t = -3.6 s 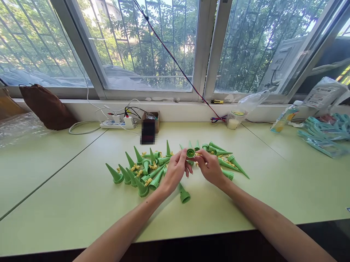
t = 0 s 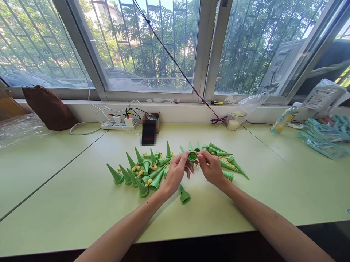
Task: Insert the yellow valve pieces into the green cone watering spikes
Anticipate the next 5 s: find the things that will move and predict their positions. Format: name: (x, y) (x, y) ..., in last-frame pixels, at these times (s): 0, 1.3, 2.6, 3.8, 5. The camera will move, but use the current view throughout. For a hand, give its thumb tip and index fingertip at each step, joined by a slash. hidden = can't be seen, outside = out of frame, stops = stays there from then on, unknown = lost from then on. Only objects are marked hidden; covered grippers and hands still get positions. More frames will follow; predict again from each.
left hand: (190, 152)/(197, 157) (190, 151)/(197, 154) (190, 151)/(194, 159) (196, 156)/(200, 156) (199, 160)/(197, 157)

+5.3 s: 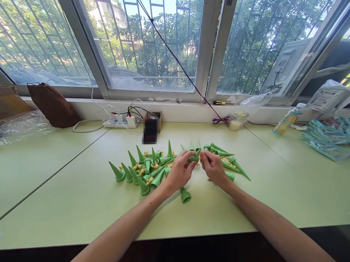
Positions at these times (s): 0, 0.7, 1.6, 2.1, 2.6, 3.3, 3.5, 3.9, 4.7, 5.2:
green cone watering spike: (196, 156) (197, 159) (196, 160) (197, 159) (197, 153) (197, 155) (195, 152) (195, 149) (184, 146) (184, 146)
yellow valve body: hidden hidden hidden hidden (200, 160) (200, 158) (199, 157) (198, 155) (189, 151) (191, 150)
left hand: (197, 161)/(200, 157) (196, 152)/(196, 165) (191, 148)/(194, 169) (191, 151)/(197, 165) (201, 161)/(196, 155) (201, 164)/(200, 160) (201, 160)/(201, 158) (199, 157)/(196, 162) (189, 149)/(187, 152) (190, 150)/(188, 152)
right hand: (200, 153)/(204, 164) (201, 154)/(203, 163) (201, 155)/(203, 165) (202, 154)/(203, 163) (202, 153)/(206, 163) (201, 153)/(206, 164) (201, 152)/(203, 162) (199, 154)/(201, 163) (197, 158)/(197, 159) (197, 163)/(194, 162)

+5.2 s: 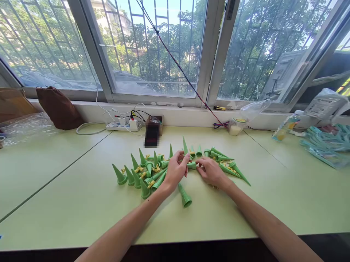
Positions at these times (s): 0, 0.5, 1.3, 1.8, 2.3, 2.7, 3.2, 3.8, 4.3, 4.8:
small yellow valve screw: hidden hidden (205, 158) (201, 156) (199, 156) stops
right hand: (198, 167)/(195, 166) (198, 166)/(197, 169) (206, 151)/(204, 153) (202, 154)/(203, 154) (199, 157)/(197, 159) stops

